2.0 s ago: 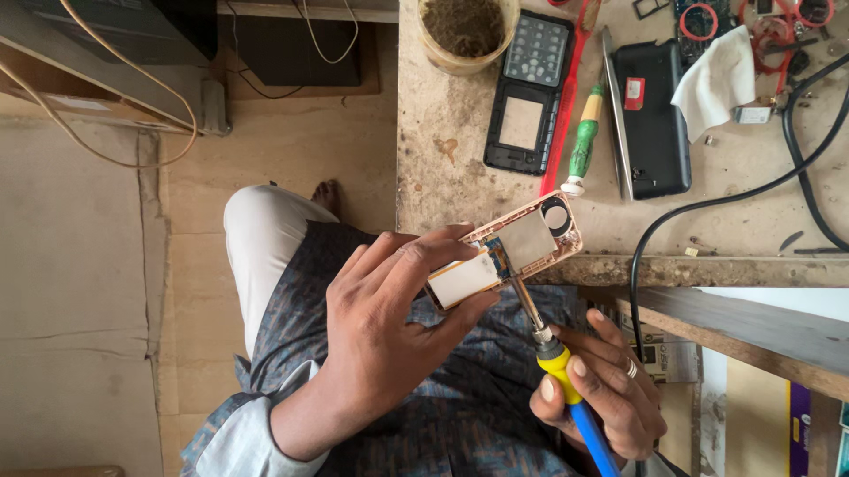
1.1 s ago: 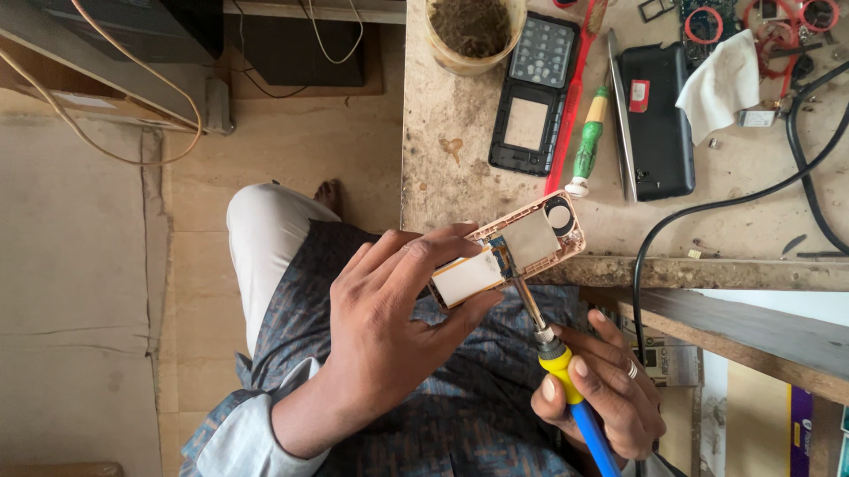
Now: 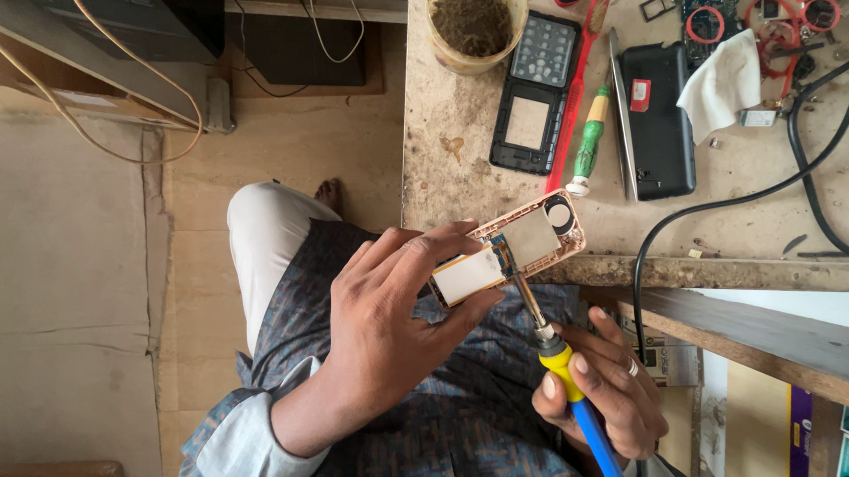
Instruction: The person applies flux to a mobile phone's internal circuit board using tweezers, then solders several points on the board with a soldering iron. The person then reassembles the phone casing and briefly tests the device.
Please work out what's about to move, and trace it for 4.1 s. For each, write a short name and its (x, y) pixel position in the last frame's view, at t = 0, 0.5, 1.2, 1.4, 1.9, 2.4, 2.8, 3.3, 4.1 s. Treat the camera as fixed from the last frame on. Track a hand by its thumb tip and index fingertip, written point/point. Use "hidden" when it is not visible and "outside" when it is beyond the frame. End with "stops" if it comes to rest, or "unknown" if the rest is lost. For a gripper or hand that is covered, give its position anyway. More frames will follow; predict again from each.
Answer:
blue and yellow soldering iron: (556, 358) (557, 359) (557, 361) (560, 361) (564, 364) (563, 364) (563, 363) (610, 373) (580, 250)
rose-gold phone body with circuit board: (505, 252) (506, 252) (506, 252) (505, 252) (506, 253) (505, 251) (504, 251) (503, 250) (496, 232)
small white-backed LCD screen: (468, 277) (469, 277) (468, 277) (468, 278) (468, 278) (467, 277) (467, 278) (463, 279) (465, 250)
left hand: (491, 297)/(468, 248) (493, 298)/(467, 251) (493, 298)/(467, 251) (493, 298)/(467, 252) (493, 297)/(466, 253) (493, 298)/(464, 252) (494, 297)/(464, 252) (494, 296)/(461, 252) (480, 269)/(463, 227)
right hand: (556, 368)/(579, 355) (559, 370)/(582, 357) (560, 372)/(583, 359) (563, 371)/(584, 359) (566, 374)/(586, 361) (568, 375)/(588, 362) (568, 377)/(588, 364) (611, 388)/(647, 364) (547, 266)/(566, 244)

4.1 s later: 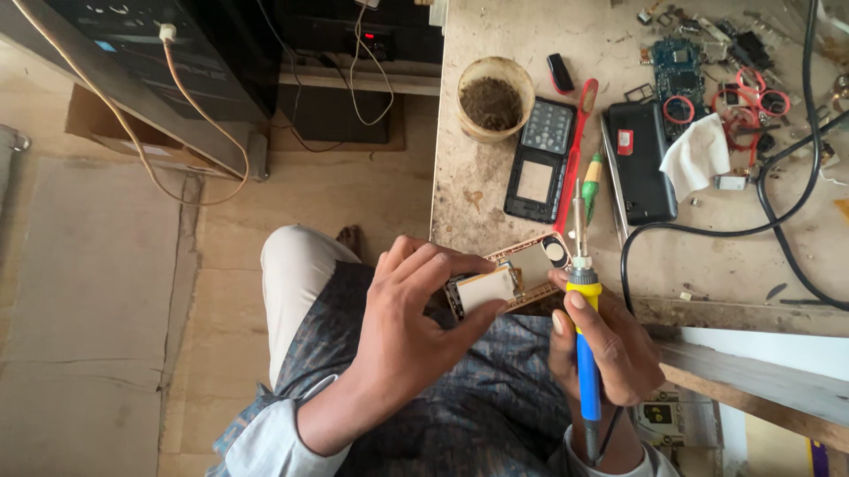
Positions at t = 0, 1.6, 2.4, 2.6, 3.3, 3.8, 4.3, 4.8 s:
blue and yellow soldering iron: (584, 293) (648, 308) (665, 396) (625, 402) (577, 389) stops
rose-gold phone body with circuit board: (511, 276) (508, 274) (517, 281) (519, 283) (520, 291) stops
left hand: (497, 307)/(483, 270) outside (504, 325)/(480, 249) (504, 325)/(487, 255) (504, 329)/(486, 266) stops
right hand: (555, 307)/(571, 287) (624, 351)/(651, 315) (665, 419)/(707, 396) (633, 423)/(666, 400) (576, 401)/(591, 386) stops

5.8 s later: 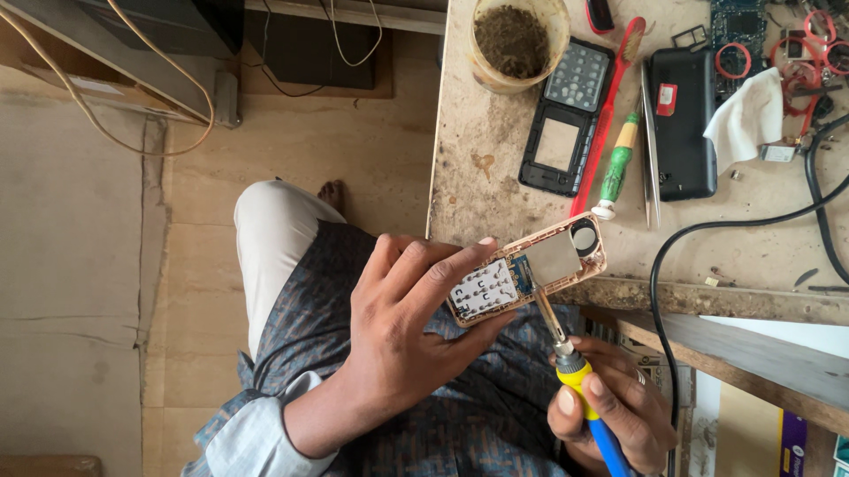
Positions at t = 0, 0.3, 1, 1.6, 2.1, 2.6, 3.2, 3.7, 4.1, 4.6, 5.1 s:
blue and yellow soldering iron: (574, 374) (573, 374) (574, 377) (577, 380) (574, 383) (578, 386) (580, 386) (641, 391) (664, 373) (711, 332) (679, 327)
right hand: (572, 387)/(590, 372) (572, 388)/(588, 372) (575, 390)/(592, 374) (577, 394)/(595, 378) (576, 399)/(595, 382) (580, 402)/(600, 383) (584, 403)/(603, 385) (650, 409)/(677, 397) (675, 382)/(695, 373) (780, 319)/(734, 273) (717, 312)/(639, 289)

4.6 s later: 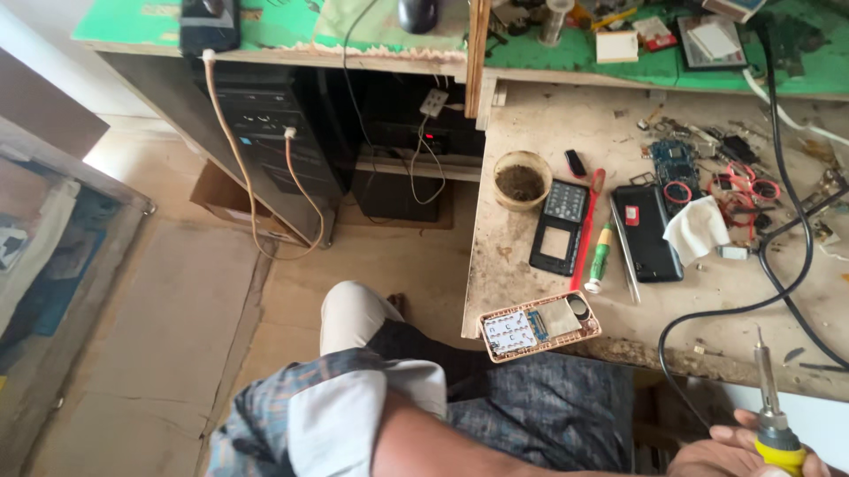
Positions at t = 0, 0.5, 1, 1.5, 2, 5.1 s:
blue and yellow soldering iron: (780, 454) (742, 447) (714, 427) (700, 427) (784, 448) hidden
small dark-faced LCD screen: (714, 38) (714, 38) (714, 38) (701, 49) (697, 192) (505, 353)
right hand: (848, 437)/(790, 389) (778, 429)/(691, 403) (755, 424)/(694, 394) (785, 404)/(727, 355) (822, 467)/(772, 401) unknown

